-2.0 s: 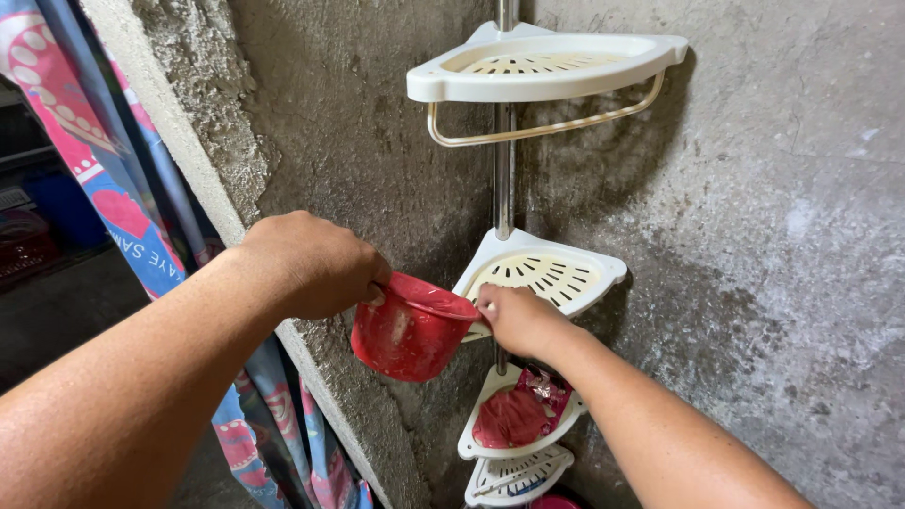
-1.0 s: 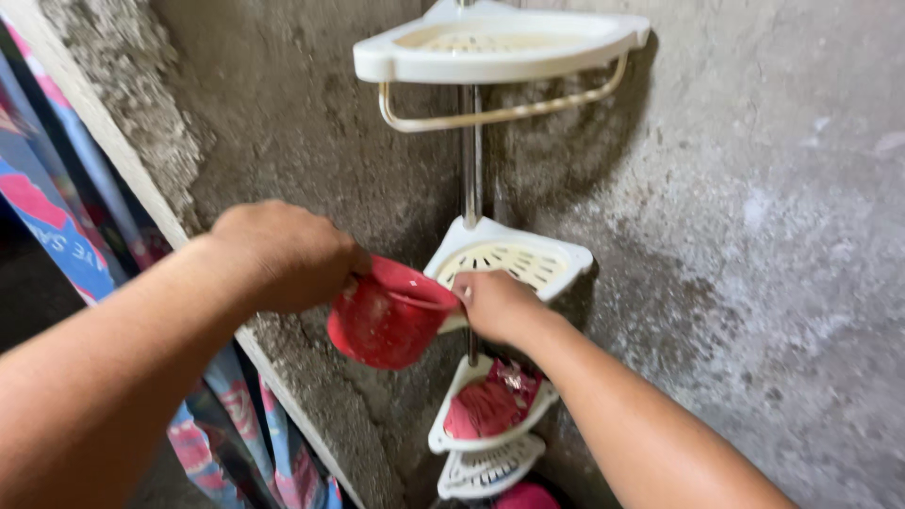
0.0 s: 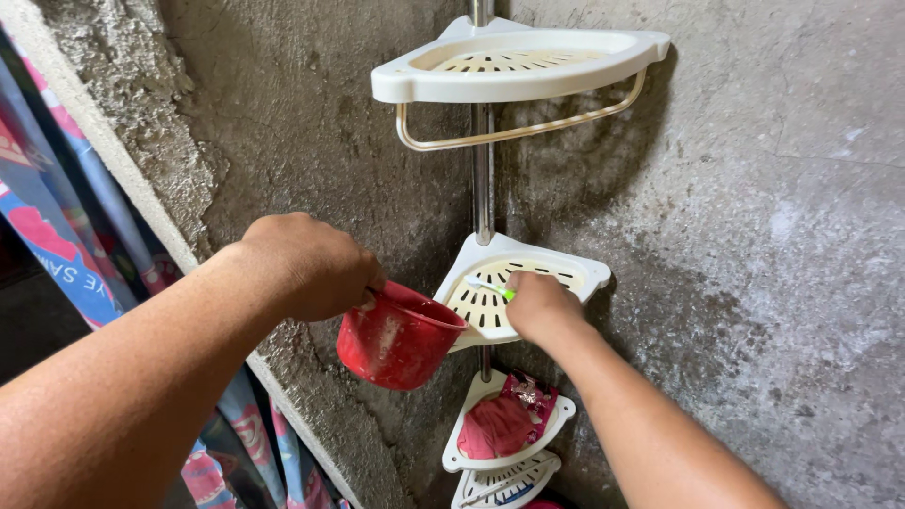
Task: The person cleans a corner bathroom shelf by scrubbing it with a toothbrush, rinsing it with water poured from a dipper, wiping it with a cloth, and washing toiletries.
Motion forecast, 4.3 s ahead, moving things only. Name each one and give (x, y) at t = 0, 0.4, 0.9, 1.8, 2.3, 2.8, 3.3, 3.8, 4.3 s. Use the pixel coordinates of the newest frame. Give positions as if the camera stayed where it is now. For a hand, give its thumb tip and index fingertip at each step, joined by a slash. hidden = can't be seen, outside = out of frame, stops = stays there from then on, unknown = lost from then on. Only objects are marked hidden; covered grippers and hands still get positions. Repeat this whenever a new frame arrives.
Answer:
red plastic dipper: (397, 338) (408, 324) (417, 321) (450, 295) (485, 299) (523, 317) (444, 341) (374, 342) (390, 330)
green and white toothbrush: (501, 291) (511, 294) (501, 287) (530, 279) (575, 279) (597, 295) (550, 317) (480, 323) (516, 297)
left hand: (367, 308)/(373, 300) (380, 294)/(385, 286) (388, 289)/(391, 279) (422, 254)/(418, 249) (450, 262)/(442, 260) (493, 274)/(490, 268) (418, 303)/(417, 295) (345, 303)/(347, 291) (356, 282)/(363, 283)
right hand: (522, 306)/(507, 291) (531, 305)/(516, 290) (528, 284)/(496, 281) (548, 288)/(532, 282) (597, 282)/(600, 288) (612, 300)/(604, 304) (560, 325)/(566, 319) (502, 327)/(493, 326) (535, 309)/(527, 303)

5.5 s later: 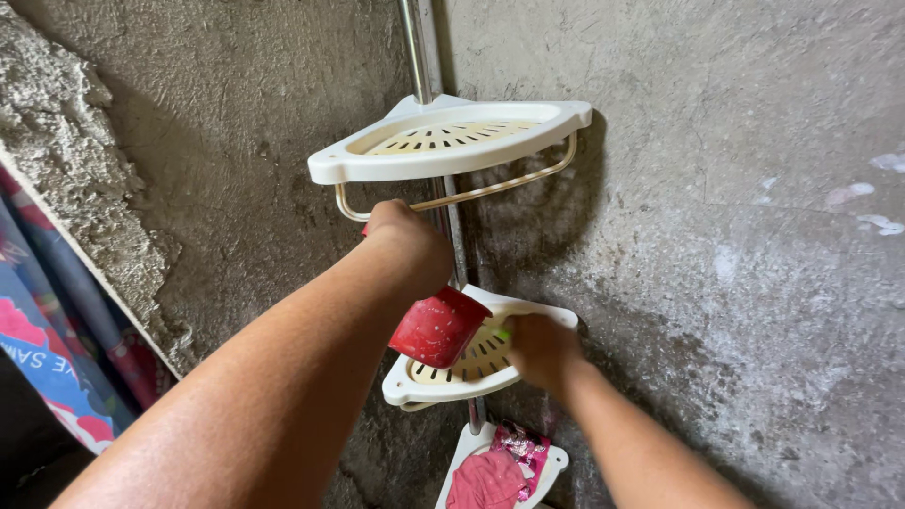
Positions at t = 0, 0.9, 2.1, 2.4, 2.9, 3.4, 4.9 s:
red plastic dipper: (437, 328) (426, 333) (444, 315) (440, 329) (403, 350) (403, 357) (319, 419)
green and white toothbrush: (501, 334) (478, 328) (512, 302) (495, 314) (467, 334) (478, 334) (417, 381)
left hand: (424, 284)/(424, 272) (412, 286)/(414, 273) (430, 283)/(427, 275) (421, 299)/(422, 288) (388, 313)/(392, 303) (383, 315)/(394, 306) (299, 371)/(305, 363)
right hand: (521, 339)/(509, 332) (489, 329)/(481, 329) (519, 318)/(508, 306) (509, 322)/(500, 313) (485, 342)/(473, 323) (492, 339)/(476, 327) (442, 382)/(428, 382)

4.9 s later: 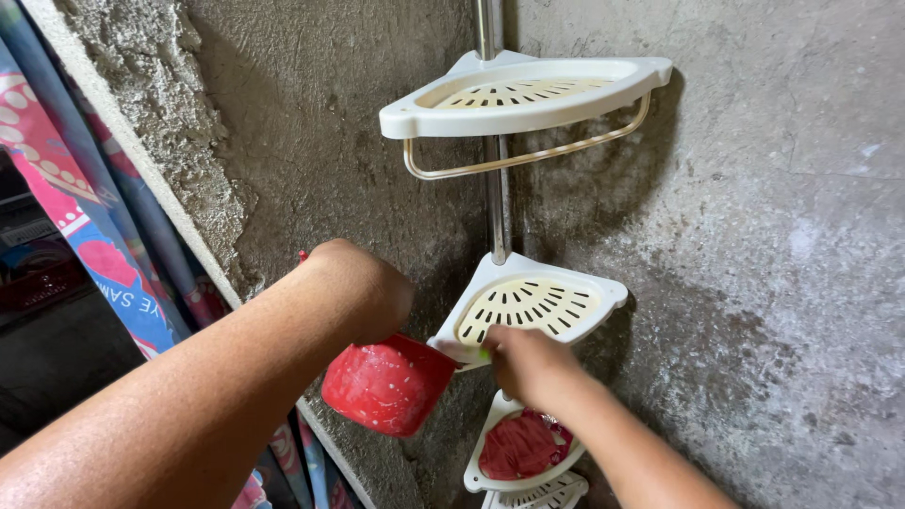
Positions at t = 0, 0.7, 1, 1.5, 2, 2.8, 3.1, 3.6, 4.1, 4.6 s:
red plastic dipper: (387, 383) (429, 348) (416, 365) (462, 315) (491, 376) (572, 350) (477, 366) (409, 380) (434, 354) (512, 364)
green and white toothbrush: (478, 352) (499, 337) (504, 318) (534, 300) (613, 332) (635, 349) (564, 358) (516, 381) (550, 352) (598, 382)
left hand: (370, 335)/(372, 328) (412, 301)/(416, 292) (404, 314)/(405, 301) (440, 273)/(439, 269) (478, 319)/(477, 312) (562, 295)/(556, 288) (477, 308)/(477, 294) (396, 324)/(405, 308) (402, 314)/(411, 313) (430, 358)/(456, 349)
right hand: (505, 355)/(489, 354) (525, 336)/(510, 339) (540, 311)/(511, 308) (561, 304)/(538, 300) (632, 335)/(620, 332) (663, 362)/(635, 347) (584, 363)/(568, 357) (540, 382)/(525, 379) (571, 375)/(566, 356) (587, 422)/(582, 403)

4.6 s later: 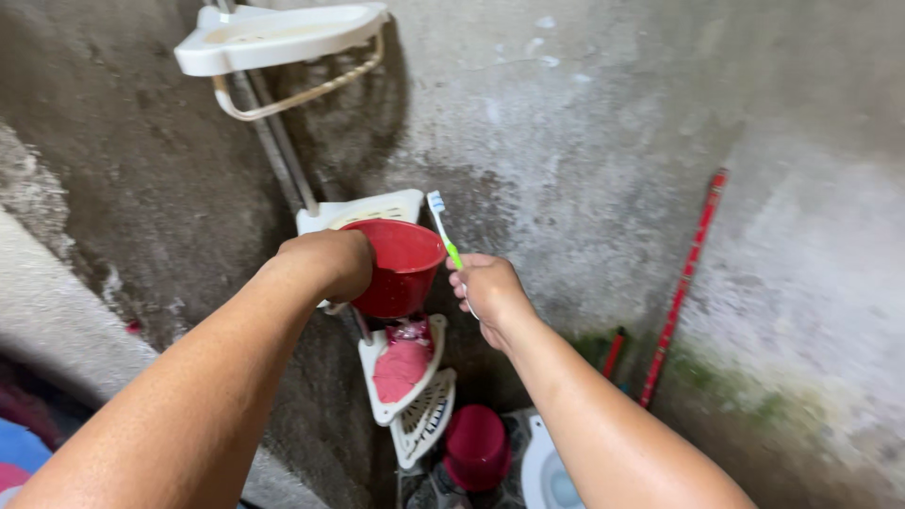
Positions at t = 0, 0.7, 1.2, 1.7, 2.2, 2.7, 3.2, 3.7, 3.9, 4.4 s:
red plastic dipper: (394, 266) (579, 294) (746, 389) outside outside outside outside outside outside outside
green and white toothbrush: (450, 246) (576, 322) (708, 423) outside outside outside outside outside outside outside
left hand: (332, 300)/(344, 285) (575, 308)/(581, 349) (730, 404)/(730, 453) outside outside outside outside outside outside outside
right hand: (458, 274)/(448, 266) (574, 327)/(565, 339) (745, 430)/(719, 449) outside outside outside outside outside outside outside

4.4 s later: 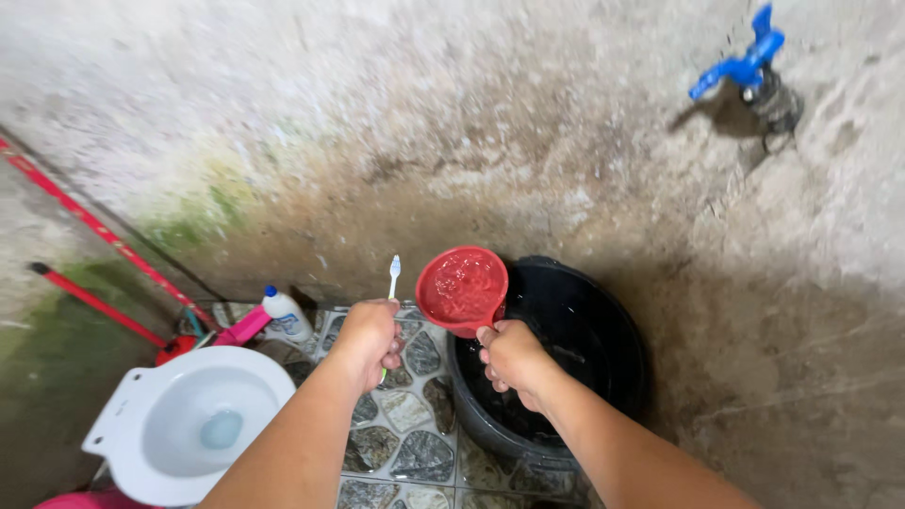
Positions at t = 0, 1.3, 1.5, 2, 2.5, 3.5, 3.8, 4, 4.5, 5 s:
red plastic dipper: (462, 290) hidden hidden outside hidden hidden hidden hidden hidden hidden

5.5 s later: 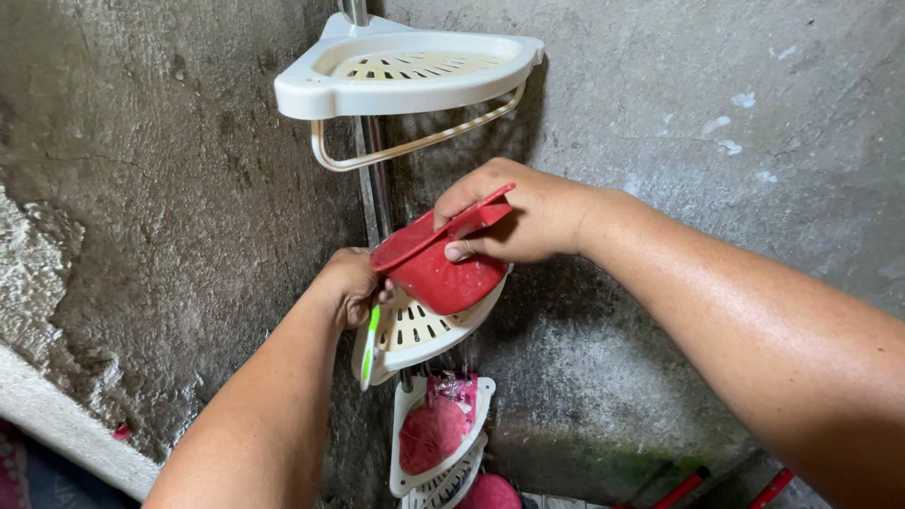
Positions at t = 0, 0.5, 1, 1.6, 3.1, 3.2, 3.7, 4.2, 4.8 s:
red plastic dipper: (440, 263) (507, 293) (475, 269) (463, 281) (535, 266) (534, 267) (536, 266) (541, 266) (550, 244)
green and white toothbrush: (372, 332) (367, 350) (417, 334) (392, 338) (421, 283) (424, 286) (431, 287) (410, 296) (456, 278)
left hand: (389, 253)/(396, 265) (384, 281)/(391, 289) (391, 281)/(394, 275) (396, 286)/(409, 283) (402, 300)/(409, 300) (417, 294)/(418, 300) (416, 291)/(424, 288) (399, 301)/(399, 307) (448, 293)/(448, 281)
right hand: (453, 259)/(447, 245) (506, 290)/(492, 270) (486, 270)/(479, 252) (469, 280)/(468, 262) (538, 260)/(526, 242) (537, 259)/(521, 242) (537, 260)/(525, 245) (544, 260)/(532, 247) (542, 232)/(539, 220)

